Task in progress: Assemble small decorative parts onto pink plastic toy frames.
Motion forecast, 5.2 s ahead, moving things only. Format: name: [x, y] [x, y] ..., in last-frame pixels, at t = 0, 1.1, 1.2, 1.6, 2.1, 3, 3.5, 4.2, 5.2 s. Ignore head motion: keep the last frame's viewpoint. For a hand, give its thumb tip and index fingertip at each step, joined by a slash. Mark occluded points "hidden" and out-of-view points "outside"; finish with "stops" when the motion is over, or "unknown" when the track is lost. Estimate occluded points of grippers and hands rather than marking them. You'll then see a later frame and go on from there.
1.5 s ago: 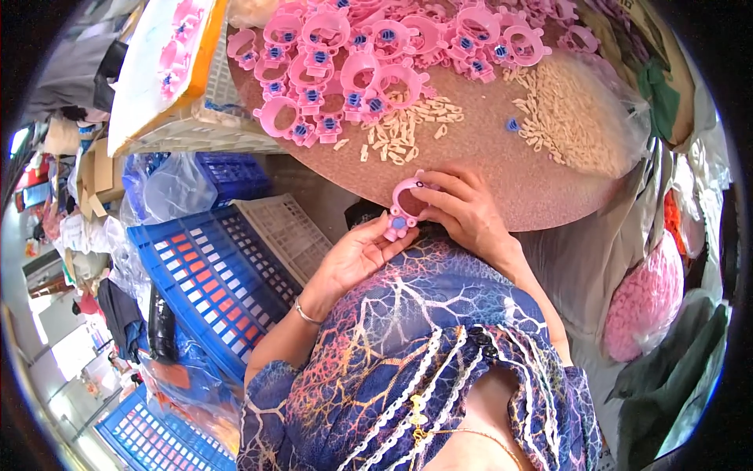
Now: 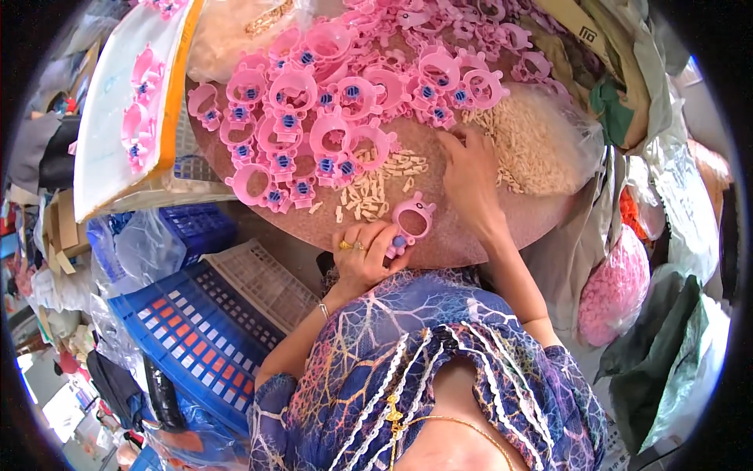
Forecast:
small pink toy arm: hidden [439, 159] [448, 171] [443, 240] [425, 244] [426, 235] stops
small pink toy arm: hidden hidden hidden hidden hidden hidden hidden [452, 171] [480, 173]
right hand: [454, 158]/[439, 134] [447, 168]/[446, 159] [453, 179]/[448, 172] [439, 253]/[435, 238] [430, 249]/[425, 239] [424, 221]/[430, 210] [423, 135]/[413, 123] [460, 171]/[459, 157] [472, 179]/[465, 170]

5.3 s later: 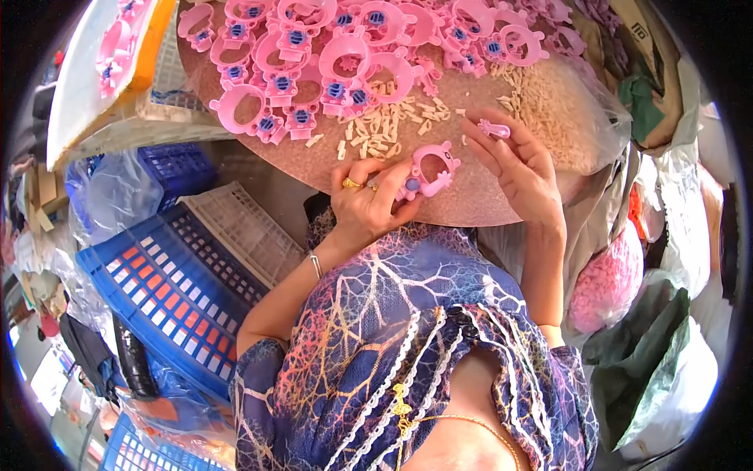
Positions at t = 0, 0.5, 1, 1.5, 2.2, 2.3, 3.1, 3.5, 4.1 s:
pink toy frame with blue button: [429, 172] [424, 171] [426, 176] [427, 170] [130, 3] hidden hidden hidden hidden
small pink toy arm: [494, 128] [457, 142] [421, 157] [423, 161] hidden hidden hidden hidden hidden
left hand: [412, 191]/[412, 163] [415, 190]/[407, 163] [419, 192]/[408, 162] [417, 186]/[408, 156] [118, 22]/[135, 4] unknown
right hand: [493, 139]/[480, 118] [438, 172]/[431, 162] [425, 172]/[426, 167] [443, 150]/[437, 135] [478, 188]/[475, 181] [474, 188]/[473, 182] [463, 202]/[461, 189] [465, 189]/[466, 178] [468, 122]/[468, 107]

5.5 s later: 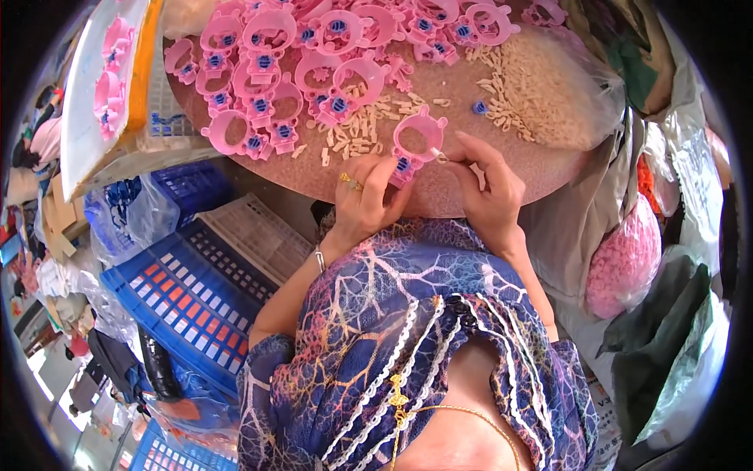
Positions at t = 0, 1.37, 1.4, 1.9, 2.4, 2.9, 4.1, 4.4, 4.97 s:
pink toy frame with blue button: [414, 145] [410, 154] [413, 154] [425, 152] [426, 152] [417, 144] [419, 152] [426, 155] [437, 162]
left hand: [408, 178]/[397, 157] [413, 186]/[395, 166] [413, 187]/[397, 168] [416, 188]/[400, 163] [416, 186]/[404, 162] [413, 180]/[400, 157] [415, 190]/[397, 184] [415, 192]/[400, 184] [410, 190]/[426, 172]
right hand: [456, 163]/[456, 137] [423, 175]/[390, 127] [421, 177]/[390, 129] [449, 125]/[457, 85] [494, 85]/[489, 74] [480, 151]/[476, 140] [419, 178]/[445, 146] [422, 177]/[455, 149] [483, 130]/[470, 111]

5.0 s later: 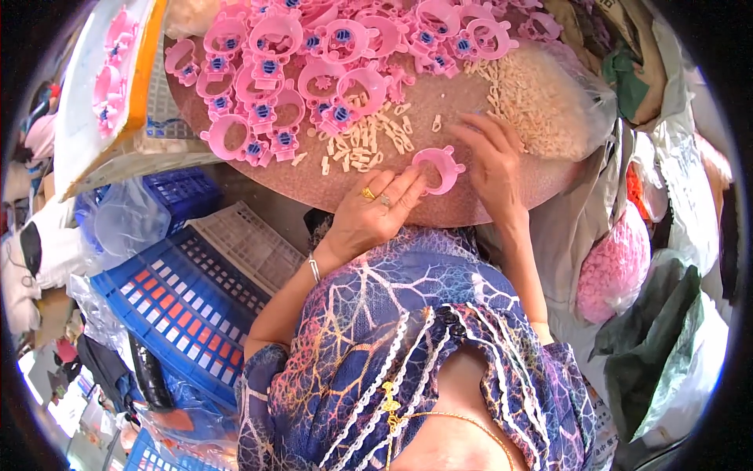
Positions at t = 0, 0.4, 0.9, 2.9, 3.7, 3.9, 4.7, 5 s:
pink toy frame with blue button: [433, 172] [399, 205] [373, 203] [405, 179] [414, 176] stops
small pink toy arm: hidden hidden hidden [475, 153] [430, 196] [425, 197] [426, 185] [428, 189]
left hand: [405, 200]/[420, 181] [360, 199]/[379, 217] [341, 209]/[364, 218] [405, 198]/[388, 170] [407, 197]/[391, 163] [409, 197]/[395, 164] stops
right hand: [476, 141]/[464, 122] [482, 156]/[466, 135] [396, 217]/[383, 191] [484, 170]/[488, 149] [432, 203]/[425, 192] [429, 205]/[426, 193] [427, 184]/[440, 162] [443, 118]/[442, 104]

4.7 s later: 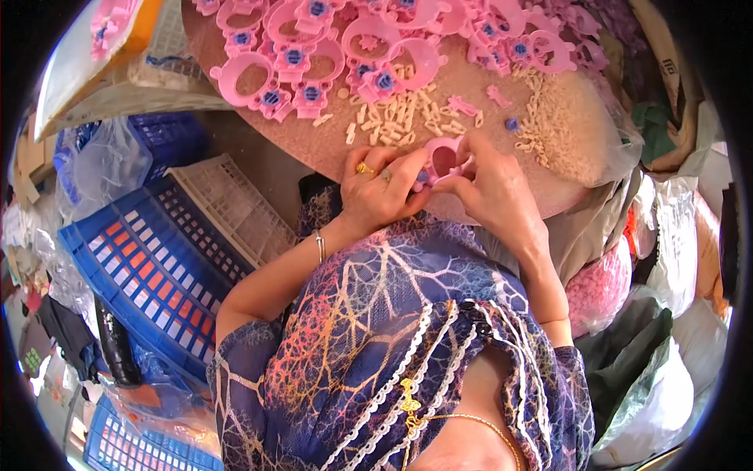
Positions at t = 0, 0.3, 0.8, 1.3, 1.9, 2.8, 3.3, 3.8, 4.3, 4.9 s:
pink toy frame with blue button: [439, 164] [439, 168] [440, 164] [439, 165] [436, 168] [443, 162] outside hidden hidden hidden
small pink toy arm: [462, 106] [462, 106] [498, 126] [472, 155] [435, 150] [445, 150] hidden hidden hidden hidden
left hand: [427, 182]/[425, 148] [426, 185]/[424, 151] [424, 181]/[424, 148] [425, 182]/[423, 145] [430, 181]/[428, 144] [419, 181]/[422, 152] [160, 6]/outside unknown
right hand: [449, 176]/[468, 157] [481, 113]/[485, 99] [488, 127]/[487, 115] [466, 159]/[467, 143] [437, 166]/[445, 154] [519, 153]/[532, 136] [474, 180]/[479, 176] [470, 182]/[473, 178] [458, 186]/[463, 178] [469, 154]/[469, 138]

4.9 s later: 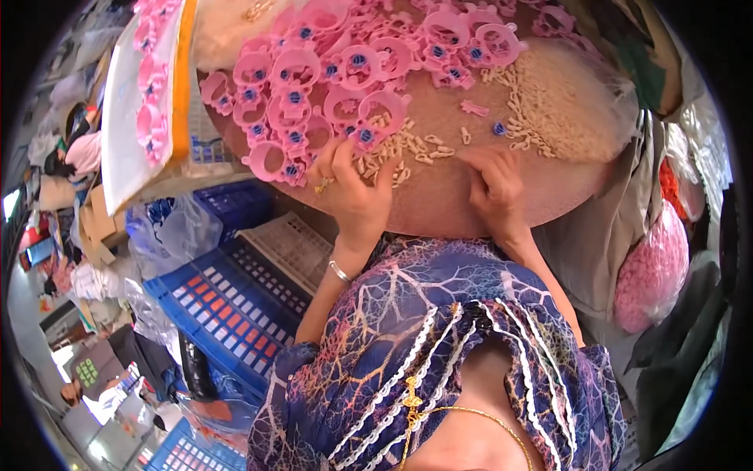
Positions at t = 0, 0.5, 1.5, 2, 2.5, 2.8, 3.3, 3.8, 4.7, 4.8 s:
pink toy frame with blue button: [379, 119] [405, 133] [448, 172] stops
left hand: [391, 161]/[352, 137] [400, 163]/[365, 136] [442, 214]/[427, 178] [442, 206]/[430, 176] [445, 208]/[436, 175] [444, 209]/[434, 176] [445, 208]/[435, 174] [442, 203]/[434, 176] [442, 203]/[436, 184] [440, 204]/[434, 186]
right hand: [475, 169]/[466, 155] [484, 158]/[480, 148] [482, 143]/[472, 127] [456, 185]/[451, 166] [466, 181]/[453, 165] [480, 173]/[462, 157] [469, 183]/[454, 170] [473, 193]/[465, 185] [467, 195]/[467, 190] [461, 192]/[465, 187]

